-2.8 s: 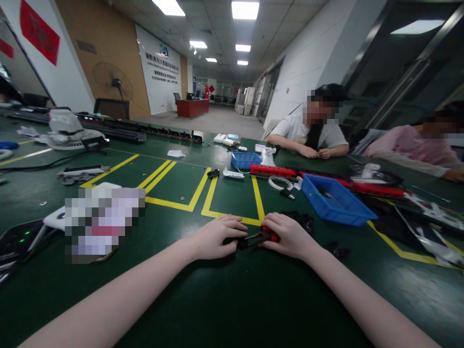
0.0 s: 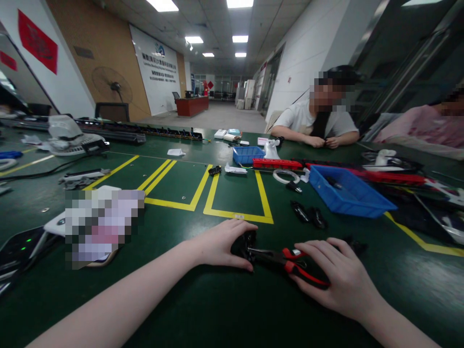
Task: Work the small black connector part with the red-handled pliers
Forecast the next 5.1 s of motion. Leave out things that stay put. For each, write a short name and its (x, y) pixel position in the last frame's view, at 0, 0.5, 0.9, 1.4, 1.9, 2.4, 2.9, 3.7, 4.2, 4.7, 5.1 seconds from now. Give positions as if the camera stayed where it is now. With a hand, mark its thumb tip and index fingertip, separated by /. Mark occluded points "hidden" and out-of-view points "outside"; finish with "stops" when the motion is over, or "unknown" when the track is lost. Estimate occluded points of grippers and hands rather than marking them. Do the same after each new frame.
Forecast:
left hand: (252, 272)/(259, 230) (254, 271)/(259, 232) (252, 269)/(263, 226) (250, 270)/(264, 228) (253, 275)/(262, 234) (253, 272)/(262, 235) (254, 277)/(264, 238) (253, 275)/(265, 236) (253, 273)/(265, 234) (254, 277)/(265, 239) (255, 282)/(264, 239)

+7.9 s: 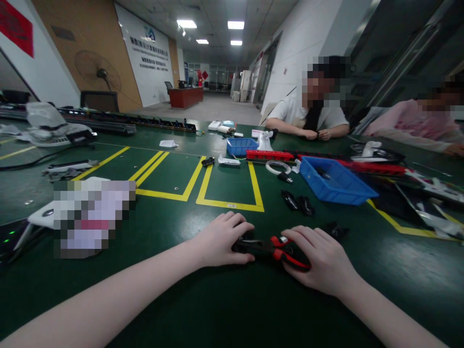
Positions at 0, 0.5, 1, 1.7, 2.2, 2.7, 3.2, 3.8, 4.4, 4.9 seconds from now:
left hand: (253, 261)/(256, 229) (249, 265)/(256, 225) (256, 269)/(252, 225) (258, 265)/(246, 230) (255, 265)/(249, 223) (256, 266)/(248, 226) (256, 267)/(249, 225) stops
right hand: (286, 254)/(282, 234) (285, 253)/(283, 235) (287, 250)/(283, 231) (288, 250)/(285, 233) (287, 250)/(283, 232) (287, 251)/(282, 233) (286, 255)/(279, 235) (285, 253)/(277, 222) (286, 254)/(282, 235) (287, 253)/(284, 235)

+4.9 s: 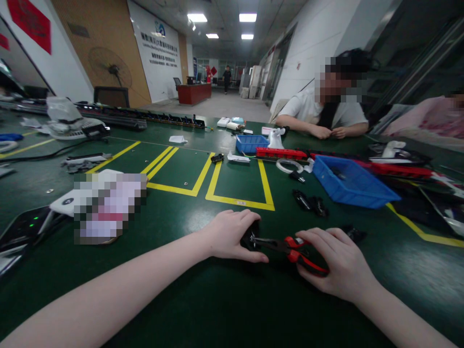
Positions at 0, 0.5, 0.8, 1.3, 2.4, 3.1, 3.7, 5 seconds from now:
red-handled pliers: (292, 249) (291, 250) (292, 248) (291, 249) (293, 249) (292, 246) (291, 240) (290, 238)
left hand: (269, 264)/(261, 221) (268, 268)/(260, 224) (269, 266)/(257, 229) (269, 266)/(262, 223) (268, 261)/(261, 221) (266, 254)/(263, 219) (258, 248)/(247, 228) (261, 249)/(244, 232)
right hand: (300, 255)/(297, 236) (299, 256)/(295, 236) (300, 253)/(295, 235) (298, 255)/(294, 234) (299, 255)/(296, 235) (298, 252)/(297, 233) (300, 248)/(300, 230) (302, 241)/(296, 221)

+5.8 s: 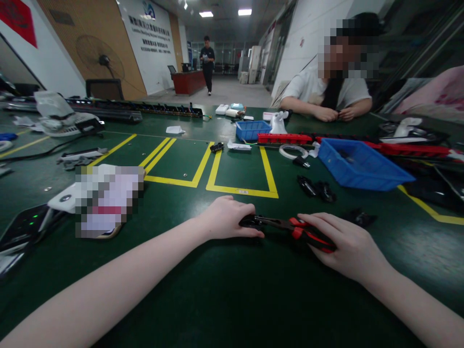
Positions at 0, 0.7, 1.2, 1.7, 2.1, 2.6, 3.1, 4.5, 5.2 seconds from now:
right hand: (311, 234)/(297, 216) (311, 233)/(301, 216) (310, 233)/(301, 218) (307, 236)/(299, 220) (301, 239)/(297, 214) (303, 236)/(299, 214) (307, 237)/(301, 215) stops

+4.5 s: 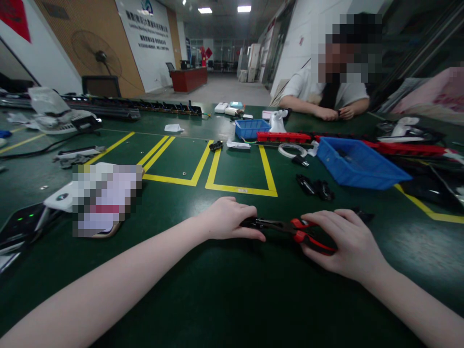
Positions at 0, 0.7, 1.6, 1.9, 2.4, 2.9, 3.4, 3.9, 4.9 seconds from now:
red-handled pliers: (299, 230) (299, 230) (299, 228) (299, 226) (298, 228) (299, 226) (324, 235) (334, 234) (335, 251)
left hand: (266, 241)/(250, 223) (265, 241)/(250, 222) (266, 238)/(250, 222) (267, 236)/(249, 222) (267, 237)/(251, 221) (263, 232)/(254, 217) (260, 221)/(260, 216) (275, 212)/(287, 206) (350, 249)/(349, 239)
right hand: (304, 238)/(300, 219) (305, 237)/(304, 218) (306, 231)/(304, 214) (306, 231)/(304, 214) (304, 238)/(301, 219) (307, 233)/(304, 212) (313, 241)/(322, 220) (321, 240)/(318, 224) (324, 268)/(304, 227)

